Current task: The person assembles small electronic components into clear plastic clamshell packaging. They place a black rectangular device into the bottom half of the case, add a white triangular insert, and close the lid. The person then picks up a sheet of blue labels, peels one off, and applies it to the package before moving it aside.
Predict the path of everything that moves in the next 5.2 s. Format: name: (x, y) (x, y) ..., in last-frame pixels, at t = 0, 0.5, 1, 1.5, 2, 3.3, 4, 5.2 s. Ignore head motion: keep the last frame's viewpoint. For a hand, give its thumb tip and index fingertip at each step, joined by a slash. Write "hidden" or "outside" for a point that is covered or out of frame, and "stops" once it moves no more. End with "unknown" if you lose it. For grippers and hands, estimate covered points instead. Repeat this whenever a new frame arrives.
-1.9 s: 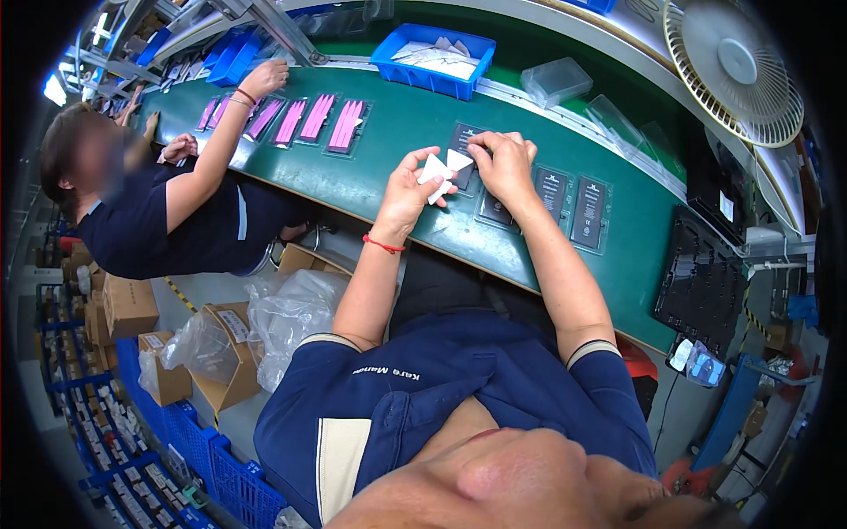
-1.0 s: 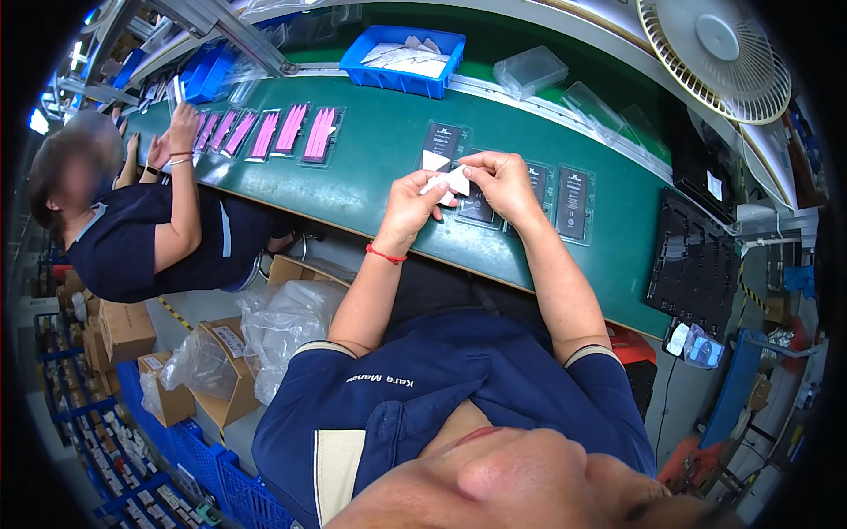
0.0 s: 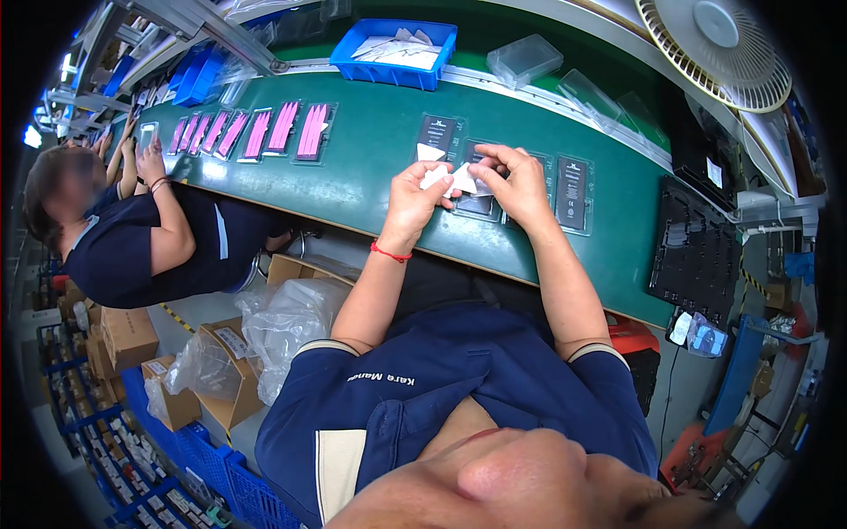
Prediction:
black battery in clear tray: (434, 143) (434, 143) (434, 143) (434, 143) (439, 136) (348, 134) stops
black battery in clear tray: (478, 188) (478, 188) (478, 188) (478, 188) (481, 178) (386, 137) (392, 142) (392, 142)
black battery in clear tray: (572, 193) (572, 193) (572, 193) (572, 193) (568, 188) (490, 161) stops
white triangular insert: (427, 152) (427, 152) (427, 152) (427, 152) hidden (347, 142) stops
white triangular insert: (464, 180) (471, 182) (477, 184) (484, 187) (481, 187) hidden (395, 155) (395, 155)
white triangular insert: hidden hidden (495, 188) (579, 200) (560, 200) (488, 167) stops
bunch of white triangular inserts: (435, 179) (479, 194) (476, 187) (426, 82) hidden hidden hidden hidden
empty black plastic tray: (695, 251) (695, 251) (695, 251) (695, 251) (695, 251) (726, 295) (617, 388) (615, 388)
left hand: (453, 177)/(451, 166) (489, 198)/(497, 167) (491, 189)/(491, 166) (426, 86)/(424, 79) (488, 181)/(465, 136) (408, 160)/(397, 143) (403, 153)/(392, 138) (392, 154)/(387, 141)
right hand: (475, 168)/(478, 153) (506, 185)/(504, 169) (506, 192)/(504, 177) (579, 210)/(581, 198) (532, 244)/(539, 190) (716, 277)/(721, 276) (575, 398)/(591, 390) (577, 394)/(592, 389)

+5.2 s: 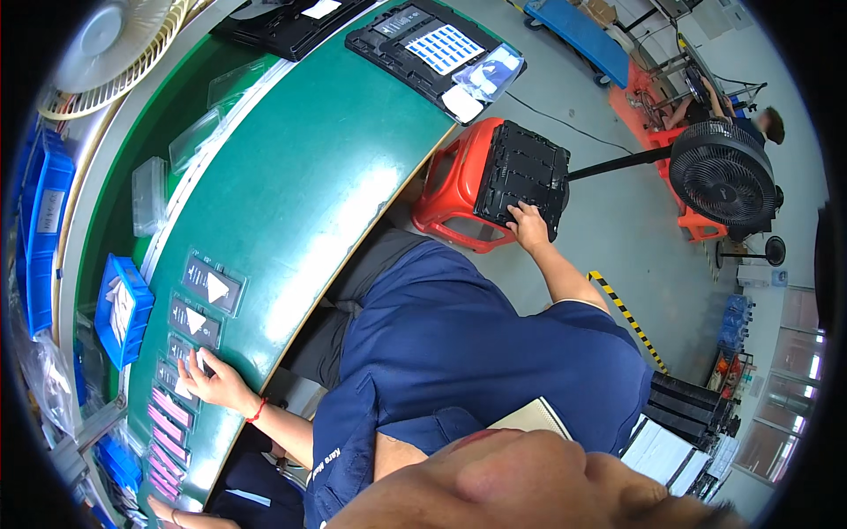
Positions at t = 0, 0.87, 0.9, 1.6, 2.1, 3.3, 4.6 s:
clear bag of blue labels: (490, 73) (490, 73) (490, 73) (492, 72) (493, 66) (275, 218) (289, 210)
sheet of blue labels: (443, 49) (443, 49) (443, 49) (443, 49) (443, 49) (432, 57) (360, 81)
left hand: (200, 351)/(190, 351) (207, 347)/(198, 347) (207, 347)/(197, 347) (201, 357)/(196, 357) (257, 266)/(251, 254) (272, 218)/(273, 200) (290, 209)/(288, 192)
right hand: (510, 225)/(511, 207) (519, 173)/(527, 166) (524, 151)/(534, 144) (456, 86)/(478, 78) (456, 93)/(477, 96) (436, 75)/(461, 39) (372, 102)/(374, 74)

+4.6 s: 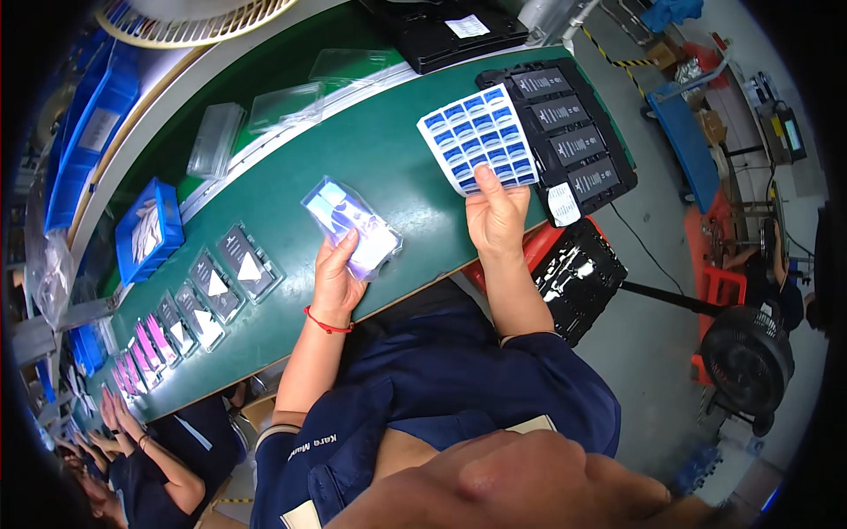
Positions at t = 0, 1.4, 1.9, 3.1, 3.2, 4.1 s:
clear bag of blue labels: (351, 227) (332, 241) (338, 232) stops
sheet of blue labels: (478, 140) (357, 206) (366, 215) (374, 217) (375, 218) (386, 210)
black tray of batteries: (562, 136) (562, 136) (566, 137) (556, 150) (556, 149) (554, 155)
small white label stack: (564, 205) (564, 205) (564, 204) (611, 219) (611, 219) (541, 219)
left hand: (353, 231)/(357, 209) (307, 245)/(328, 212) (321, 236)/(338, 206) (327, 239)/(338, 211) (327, 240)/(339, 213) (342, 235)/(347, 210)
right hand: (481, 169)/(494, 138) (365, 233)/(378, 230) (481, 127)/(516, 98) (509, 201)/(528, 186) (508, 201)/(528, 186) (577, 156)/(596, 125)

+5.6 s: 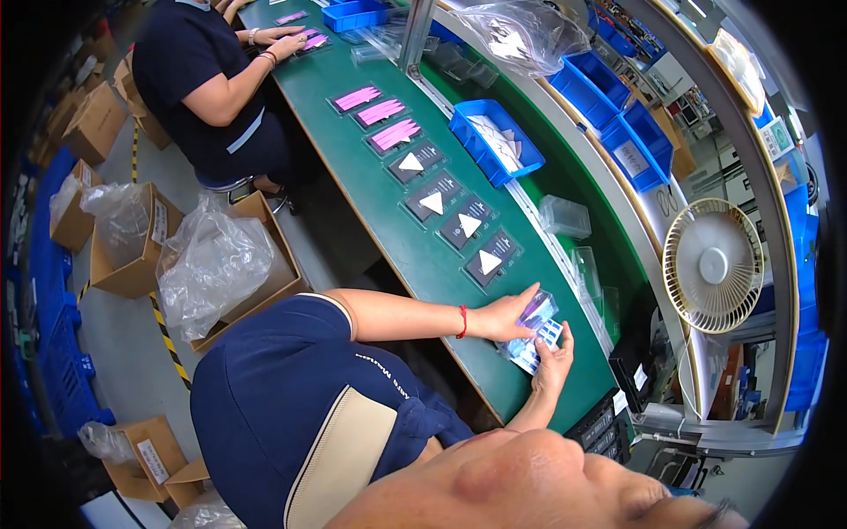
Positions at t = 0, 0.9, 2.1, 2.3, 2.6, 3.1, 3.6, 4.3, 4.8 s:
black battery in clear tray: (467, 222) (431, 178) (382, 126) stops
black battery in clear tray: (492, 259) (455, 204) (393, 152) stops
white triangular insert: (468, 225) (432, 180) (382, 126) stops
clear bag of blue labels: (532, 319) (503, 293) (424, 182) stops
sheet of blue labels: (536, 346) (510, 315) (431, 212) stops
left hand: (529, 331)/(536, 287) (459, 236)/(473, 211) (387, 202)/(397, 191) (417, 226)/(428, 217) (388, 277)/(395, 267) (219, 252)/(222, 236) (214, 255)/(213, 239) (218, 273)/(212, 256) (206, 264)/(200, 244)
right hand: (538, 337)/(562, 321) (505, 300)/(533, 288) (466, 225)/(510, 215) (538, 258)/(579, 254) (569, 278)/(587, 271) (582, 274)/(600, 271) stops

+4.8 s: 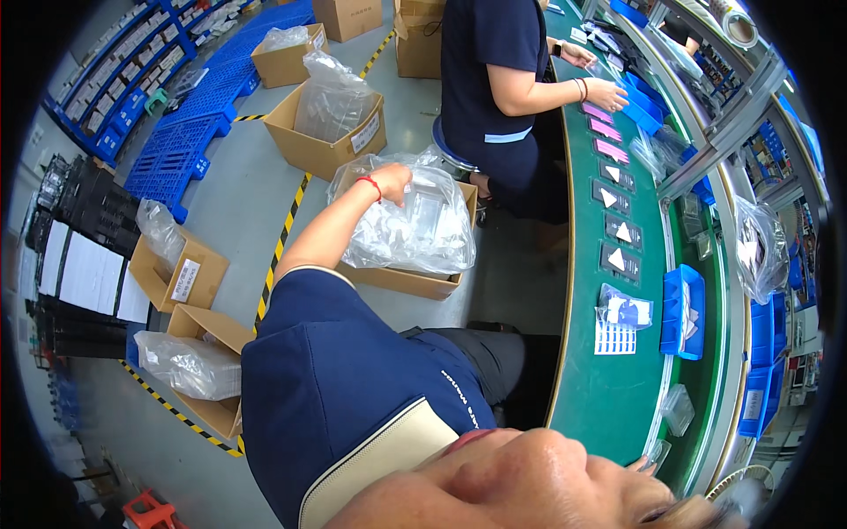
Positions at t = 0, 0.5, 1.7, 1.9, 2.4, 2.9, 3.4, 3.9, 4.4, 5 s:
stack of clear plastic trays: (421, 179) (637, 326) (654, 428) (654, 431) (646, 435) (648, 427) stops
clear plastic tray: hidden hidden (656, 488) (656, 488) (656, 488) (630, 482) (621, 480) (638, 478) (634, 473) (618, 487)
left hand: (397, 206)/(403, 185) (614, 328)/(633, 331) (627, 420)/(648, 431) (624, 419)/(645, 440) (584, 456)/(633, 449) (589, 451)/(623, 448) (613, 446)/(626, 445) (621, 460)/(619, 458) (621, 459)/(616, 460) (615, 457)/(611, 458)
right hand: (645, 458)/(655, 466) (645, 457)/(656, 465) (608, 511)/outside outside outside (605, 467)/(607, 484) (587, 490)/(615, 467) (608, 463)/(628, 471) (618, 467)/(607, 472) (611, 474)/(598, 479)

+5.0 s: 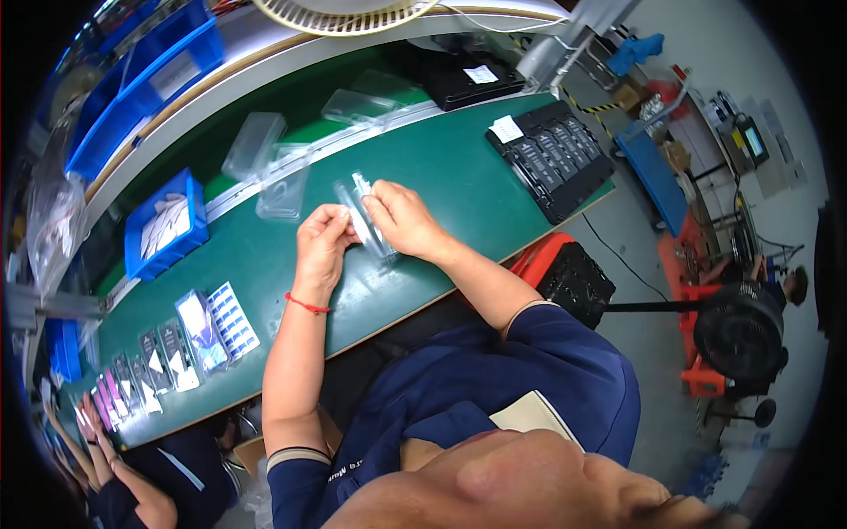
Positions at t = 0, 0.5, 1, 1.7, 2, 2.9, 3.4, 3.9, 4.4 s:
stack of clear plastic trays: (285, 183) (285, 183) (285, 183) (289, 179) (285, 200) (288, 202) (279, 197) stops
clear plastic tray: (372, 212) (471, 174) (471, 174) (471, 174) (471, 174) (471, 174) (471, 178) (476, 200) (476, 200)
clear plastic tray: (357, 218) (364, 196) (418, 185) (421, 180) (421, 180) (421, 180) (430, 183) (427, 210) (427, 210)
clear plastic tray: hidden hidden (380, 230) (387, 224) (387, 224) (387, 224) (404, 216) (384, 236) (384, 236)
clear plastic tray: hidden hidden hidden hidden hidden (339, 210) (344, 221) (331, 229) (331, 229)
left hand: (343, 209)/(347, 212) (348, 211)/(356, 211) (355, 220)/(353, 224) (304, 198)/(276, 175) (299, 196)/(255, 161) (293, 206)/(281, 192) (410, 254)/(389, 205) (398, 280)/(374, 235) (374, 262)/(360, 241)
right hand: (365, 201)/(380, 209) (355, 220)/(378, 220) (402, 186)/(423, 186) (333, 190)/(329, 171) (317, 193)/(318, 184) (336, 230)/(346, 219) (441, 189)/(445, 154) (527, 143)/(535, 129) (572, 132)/(581, 125)

